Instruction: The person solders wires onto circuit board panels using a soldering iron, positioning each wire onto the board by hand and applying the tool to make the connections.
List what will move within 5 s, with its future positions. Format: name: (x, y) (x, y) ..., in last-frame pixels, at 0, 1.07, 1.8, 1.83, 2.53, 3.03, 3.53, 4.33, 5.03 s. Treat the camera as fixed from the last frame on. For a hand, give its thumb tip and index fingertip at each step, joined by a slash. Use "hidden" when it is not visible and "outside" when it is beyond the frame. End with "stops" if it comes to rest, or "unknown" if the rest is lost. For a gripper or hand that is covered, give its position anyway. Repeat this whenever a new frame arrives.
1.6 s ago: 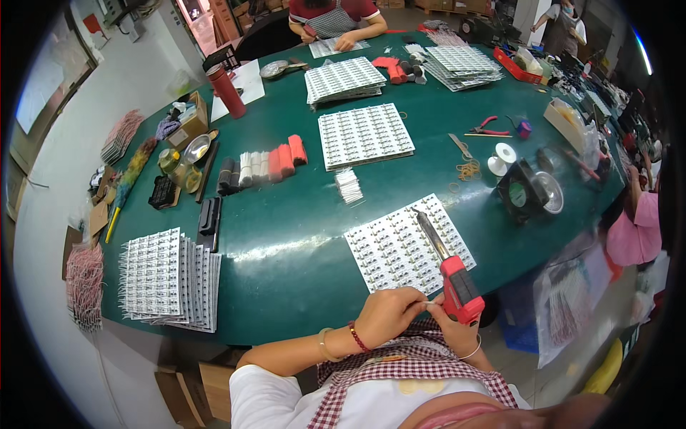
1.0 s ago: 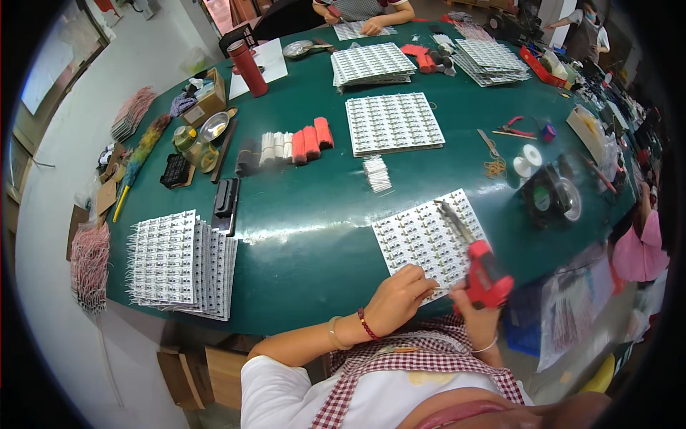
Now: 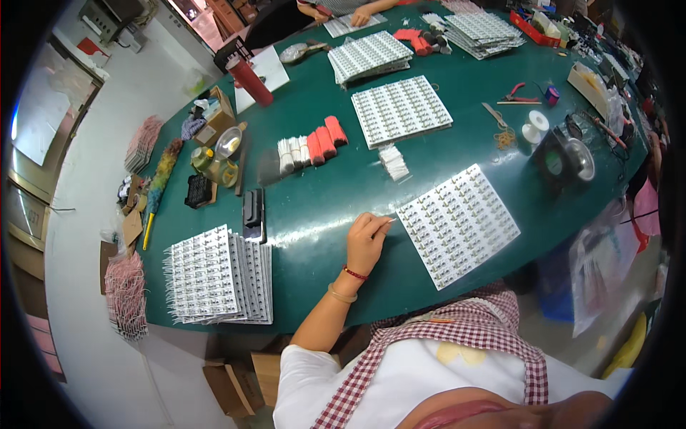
red soldering gun: hidden (469, 227) (469, 235) (469, 236) (475, 237) (473, 244) (482, 244) (482, 255) (480, 252)
bunch of short white wires: (391, 220) (396, 216) (397, 216) (397, 216) (398, 219) (401, 222) stops

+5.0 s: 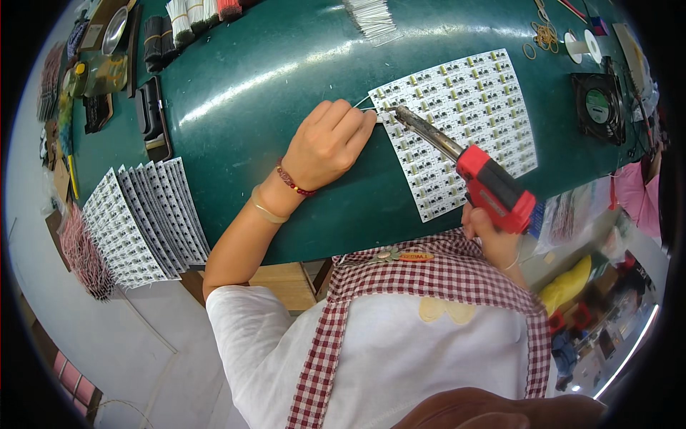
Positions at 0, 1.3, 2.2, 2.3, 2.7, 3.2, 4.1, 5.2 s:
red soldering gun: (489, 183) (487, 194) (481, 193) (484, 192) (498, 194) (492, 195) (506, 200) (496, 205)
bunch of short white wires: (378, 117) (381, 126) (381, 123) (381, 124) (377, 126) (386, 136) stops
left hand: (359, 126)/(372, 115) (360, 135)/(369, 122) (361, 131)/(372, 122) (360, 131)/(373, 122) (354, 134)/(369, 122) (364, 150)/(379, 132) (362, 144)/(378, 133) (365, 148)/(382, 137)
right hand: (466, 212)/(465, 207) (464, 220)/(463, 220) (459, 216)/(460, 214) (460, 218)/(460, 216) (477, 216)/(473, 223) (470, 218)/(469, 222) (490, 228)/(484, 194) (476, 233)/(470, 219)

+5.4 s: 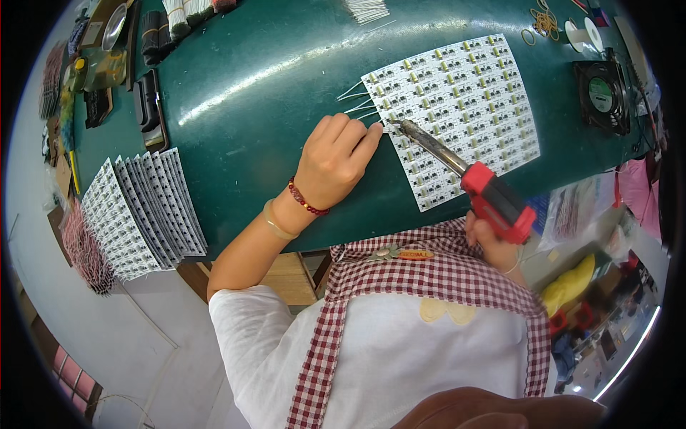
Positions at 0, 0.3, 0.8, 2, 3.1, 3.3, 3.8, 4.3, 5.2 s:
red soldering gun: (492, 197) (486, 196) (495, 199) (495, 203) (493, 207) (493, 207) (494, 210) stops
bunch of short white wires: (385, 129) (384, 127) (384, 127) (387, 135) (388, 138) (391, 144) stops
left hand: (360, 138)/(379, 126) (361, 136)/(378, 125) (363, 137)/(376, 127) (365, 142)/(378, 134) (368, 146)/(382, 138) (367, 148)/(383, 141) (364, 148)/(381, 141) (373, 155)/(386, 151) (373, 154)/(385, 149)
right hand: (470, 222)/(468, 217) (463, 223)/(465, 212) (475, 227)/(468, 222) (470, 231)/(469, 211) (469, 236)/(469, 220) (468, 234)/(469, 221) (469, 232)/(469, 221) (485, 239)/(475, 231) (472, 240)/(471, 228)

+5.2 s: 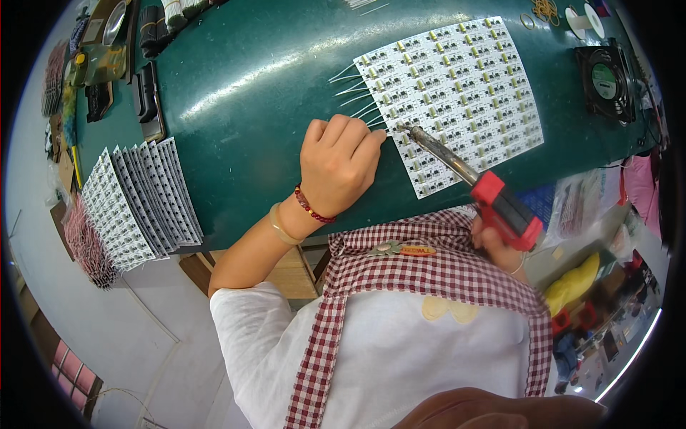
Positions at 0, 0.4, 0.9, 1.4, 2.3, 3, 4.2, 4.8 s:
red soldering gun: (499, 205) (494, 206) (510, 208) (498, 203) (517, 159) (522, 132) (466, 147) (479, 160)
left hand: (368, 140)/(380, 134) (370, 144)/(383, 137) (371, 143)/(382, 136) (373, 147)/(382, 140) (330, 147)/(335, 141) (386, 166)/(387, 162) (428, 183)/(416, 179) (436, 187)/(432, 182)
right hand: (473, 231)/(473, 219) (470, 231)/(471, 222) (491, 235)/(480, 223) (473, 229)/(472, 224) (508, 182)/(490, 167) (513, 155)/(495, 140) (445, 194)/(446, 173) (453, 192)/(462, 164)

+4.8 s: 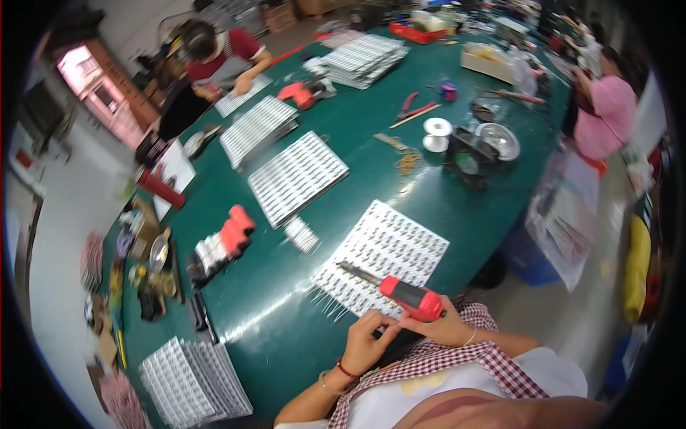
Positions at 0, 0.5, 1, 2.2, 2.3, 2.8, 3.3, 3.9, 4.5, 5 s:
red soldering gun: (407, 296) (390, 293) (385, 301) (443, 277) (457, 262) (465, 259) (468, 254) (476, 251) (469, 251) (421, 268)
bunch of short white wires: hidden hidden hidden hidden hidden hidden hidden hidden (319, 237) (406, 302)
left hand: (397, 327)/(392, 325) (385, 325)/(379, 326) (380, 320)/(374, 322) (362, 305)/(363, 304) (315, 265)/(313, 266) (312, 242)/(308, 241) (310, 243)/(309, 242) (306, 246)/(311, 240) (315, 245)/(319, 244) (396, 309)/(400, 302)
right hand: (400, 323)/(401, 305) (390, 326)/(389, 308) (391, 323)/(387, 298) (420, 312)/(421, 301) (436, 294)/(436, 276) (447, 284)/(449, 263) (448, 281)/(451, 261) (455, 276)/(461, 254) (448, 276)/(452, 254) (410, 304)/(407, 281)

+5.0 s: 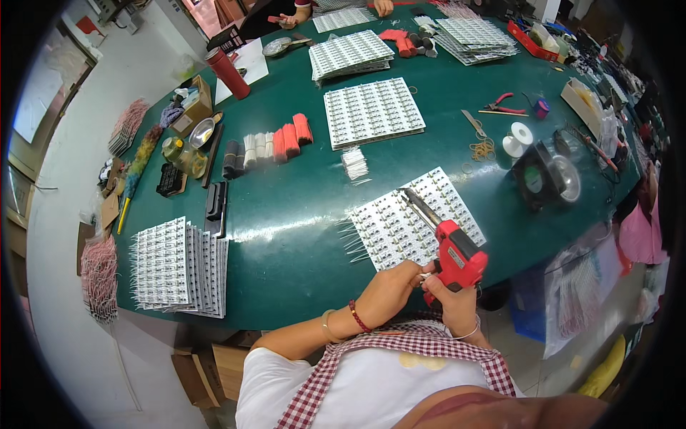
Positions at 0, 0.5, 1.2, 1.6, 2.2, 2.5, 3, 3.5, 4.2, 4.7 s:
red soldering gun: (456, 250) (468, 251) (466, 255) (462, 259) (451, 266) (454, 265) (449, 265) (448, 266) stops
left hand: (412, 279)/(418, 273) (422, 283)/(429, 278) (422, 284)/(426, 281) (424, 287)/(427, 284) (421, 287)/(424, 284) stops
right hand: (429, 279)/(436, 256) (439, 278)/(444, 263) (439, 280)/(443, 275) stops

